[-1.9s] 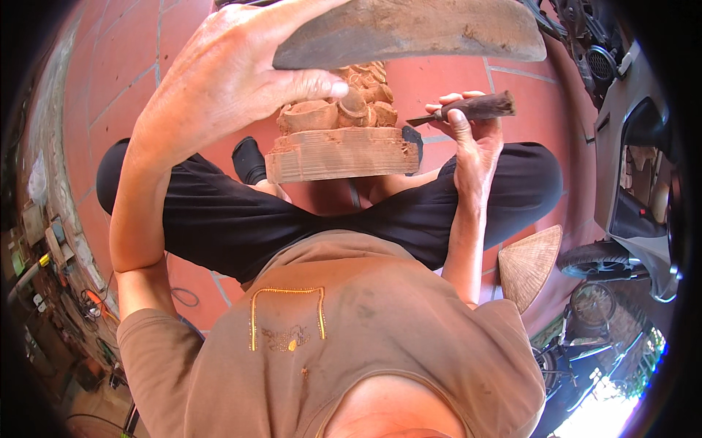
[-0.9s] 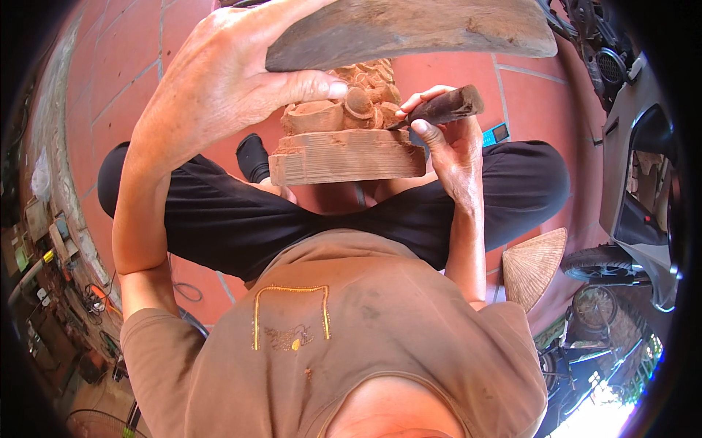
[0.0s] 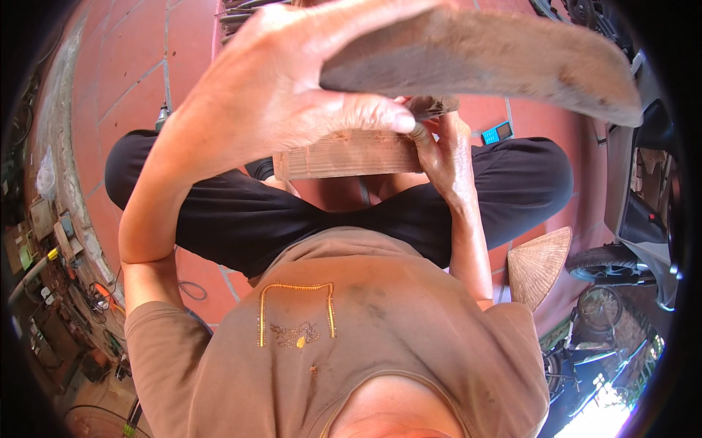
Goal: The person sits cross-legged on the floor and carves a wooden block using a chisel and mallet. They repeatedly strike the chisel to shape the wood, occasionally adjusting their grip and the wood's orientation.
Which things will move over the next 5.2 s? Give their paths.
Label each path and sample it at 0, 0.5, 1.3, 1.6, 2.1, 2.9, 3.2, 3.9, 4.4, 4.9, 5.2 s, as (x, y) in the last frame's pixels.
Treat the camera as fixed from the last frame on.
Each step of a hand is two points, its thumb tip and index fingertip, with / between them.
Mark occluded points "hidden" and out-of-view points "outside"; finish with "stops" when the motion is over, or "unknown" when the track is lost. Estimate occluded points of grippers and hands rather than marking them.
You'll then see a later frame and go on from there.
long flat wooden mallet: (472, 59) (405, 27) (419, 23) (413, 27) (415, 26) (465, 45) (460, 50) (438, 18) (444, 52) (417, 38) (386, 5)
chisel with dark wooden handle: (428, 107) (478, 89) (479, 77) (457, 103) (473, 96) (448, 109) (438, 115) (453, 100) (423, 112) (460, 93) (443, 93)
left hand: (383, 103)/(429, 13) (345, 89)/outside (360, 85)/outside (355, 89)/outside (360, 89)/outside (382, 109)/outside (387, 114)/(430, 13) (392, 86)/outside (381, 99)/(424, 6) (355, 77)/(391, 2) (336, 70)/outside
right hand: (399, 119)/(407, 96) (451, 87)/(465, 74) (452, 73)/(466, 62) (428, 110)/(438, 89) (444, 94)/(456, 80) (412, 119)/(420, 97) (410, 120)/(417, 102) (425, 107)/(435, 88) (402, 120)/(408, 99) (432, 93)/(445, 81) (411, 105)/(422, 78)

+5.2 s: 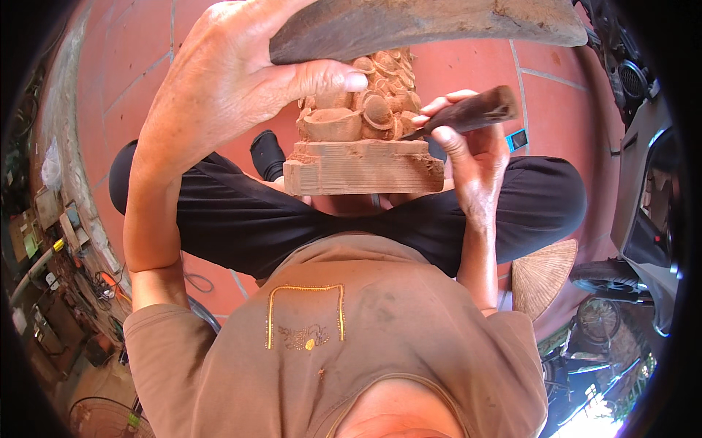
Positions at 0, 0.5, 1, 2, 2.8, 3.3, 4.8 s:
long flat wooden mallet: (417, 22) (363, 16) (339, 25) (350, 39) (327, 26) (314, 29) outside
chisel with dark wooden handle: (466, 115) (409, 102) (388, 99) (418, 86) (436, 103) (442, 78) (313, 123)
left hand: (356, 95)/outside (312, 107)/outside (295, 134)/(279, 2) (312, 126)/(297, 30) (304, 104)/(280, 2) (306, 103)/(279, 1) (323, 124)/(286, 5)
right hand: (432, 126)/(445, 96) (382, 130)/(389, 88) (365, 130)/(375, 94) (386, 107)/(404, 77) (401, 122)/(415, 93) (416, 93)/(425, 66) (322, 142)/(315, 107)

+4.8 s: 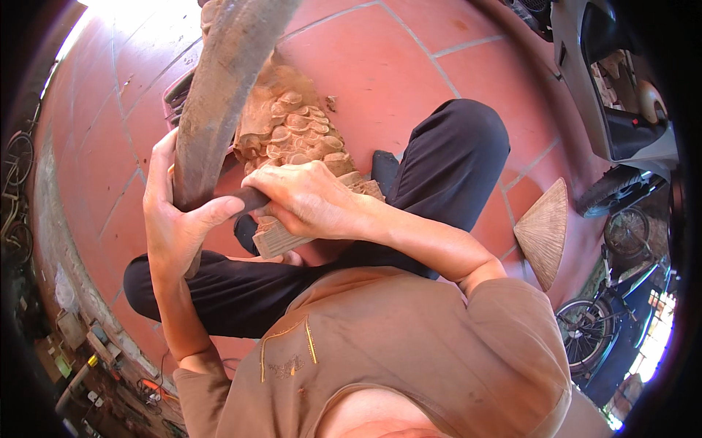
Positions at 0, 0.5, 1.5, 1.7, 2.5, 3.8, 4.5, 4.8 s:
chisel with dark wooden handle: (254, 198) (251, 188) (253, 188) (255, 187) (256, 186) (253, 186) (237, 185) (236, 190)
left hand: (246, 201)/(194, 124) (231, 189)/(203, 144) (210, 185)/(191, 146) (213, 183)/(193, 144) (215, 183)/(195, 145) (212, 179)/(194, 141) (212, 181)/(192, 145) (214, 186)/(197, 146)
right hand: (268, 210)/(251, 186) (269, 201)/(252, 180) (441, 154)/(455, 143) (446, 149)/(460, 137) (449, 145)/(456, 133) (484, 78)/(490, 65) (251, 206)/(251, 174) (251, 203)/(247, 179)

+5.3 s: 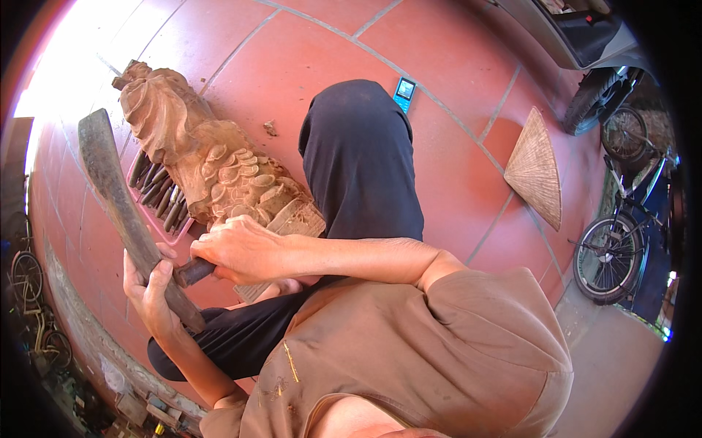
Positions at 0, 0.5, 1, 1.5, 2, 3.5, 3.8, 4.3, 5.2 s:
long flat wooden mallet: (126, 214) (122, 231) (148, 282) (150, 295) (151, 296) (152, 290) (154, 289) stops
chisel with dark wooden handle: (197, 269) (209, 244) (221, 185) (214, 193) (161, 148) (215, 159) (220, 144) (233, 143) (204, 171)
left hand: (164, 259)/(150, 235) (144, 251)/(138, 231) (143, 266)/(146, 259) (142, 280)/(144, 269) (141, 280)/(143, 268) (144, 273)/(146, 262) (144, 274)/(144, 258) (148, 268)/(149, 255) (149, 268)/(151, 256)
right hand: (219, 269)/(208, 256) (216, 261)/(203, 238) (217, 204)/(206, 178) (218, 213)/(198, 185) (164, 168)/(152, 145) (210, 168)/(201, 144) (219, 158)/(208, 130) (229, 148)/(222, 120) (198, 190)/(193, 159)

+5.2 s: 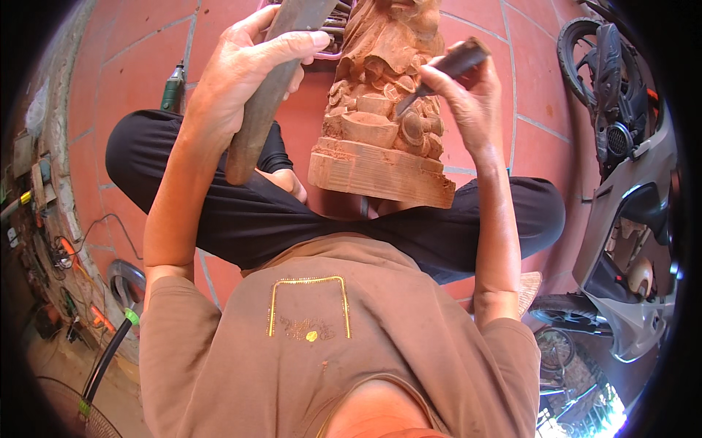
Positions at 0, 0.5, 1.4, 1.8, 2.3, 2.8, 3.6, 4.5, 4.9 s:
long flat wooden mallet: (280, 57) (274, 57) (255, 81) (258, 59) (224, 63) (152, 111) (187, 136) (192, 152) (186, 144)
chisel with dark wooden handle: (445, 71) (438, 51) (453, 57) (362, 91) (314, 104) (293, 115) (286, 133) (287, 134) (357, 57)
left hand: (321, 37)/(316, 31) (312, 38)/(308, 31) (311, 34)/(308, 17) (304, 56)/(292, 16) (264, 71)/(248, 18) (187, 140)/(158, 78) (200, 197)/(168, 135) (215, 204)/(188, 148) (210, 182)/(186, 136)
right hand: (422, 69)/(447, 52) (413, 48)/(432, 33) (439, 57)/(445, 29) (343, 115)/(342, 69) (306, 131)/(302, 92) (294, 144)/(287, 104) (302, 157)/(289, 128) (305, 156)/(291, 124) (346, 87)/(340, 48)

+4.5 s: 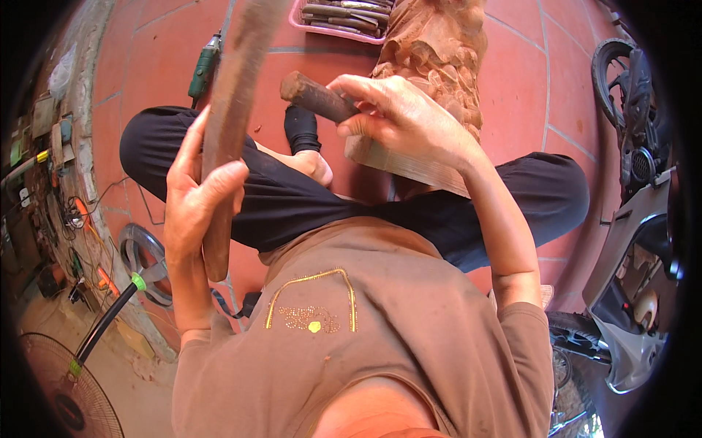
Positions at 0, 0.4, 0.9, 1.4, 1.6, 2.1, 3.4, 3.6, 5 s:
long flat wooden mallet: (229, 109) (224, 101) (177, 82) (267, 94) (202, 96) (170, 99) (225, 66) (227, 60) (221, 95)
chisel with dark wooden handle: (329, 104) (406, 38) (343, 89) (337, 102) (334, 96) (332, 99) (354, 67) (328, 79) (376, 46)
left hand: (247, 162)/(224, 107) (246, 139)/(223, 95) (214, 149)/(179, 81) (257, 160)/(215, 94) (227, 154)/(193, 92) (193, 149)/(166, 92) (248, 100)/(221, 65) (250, 91)/(225, 57) (238, 120)/(220, 86)
right hand: (345, 128)/(334, 94) (393, 65)/(390, 27) (349, 122)/(341, 81) (346, 129)/(336, 89) (345, 128)/(337, 89) (348, 128)/(337, 92) (349, 99)/(345, 64) (335, 107)/(330, 74) (369, 67)/(364, 40)

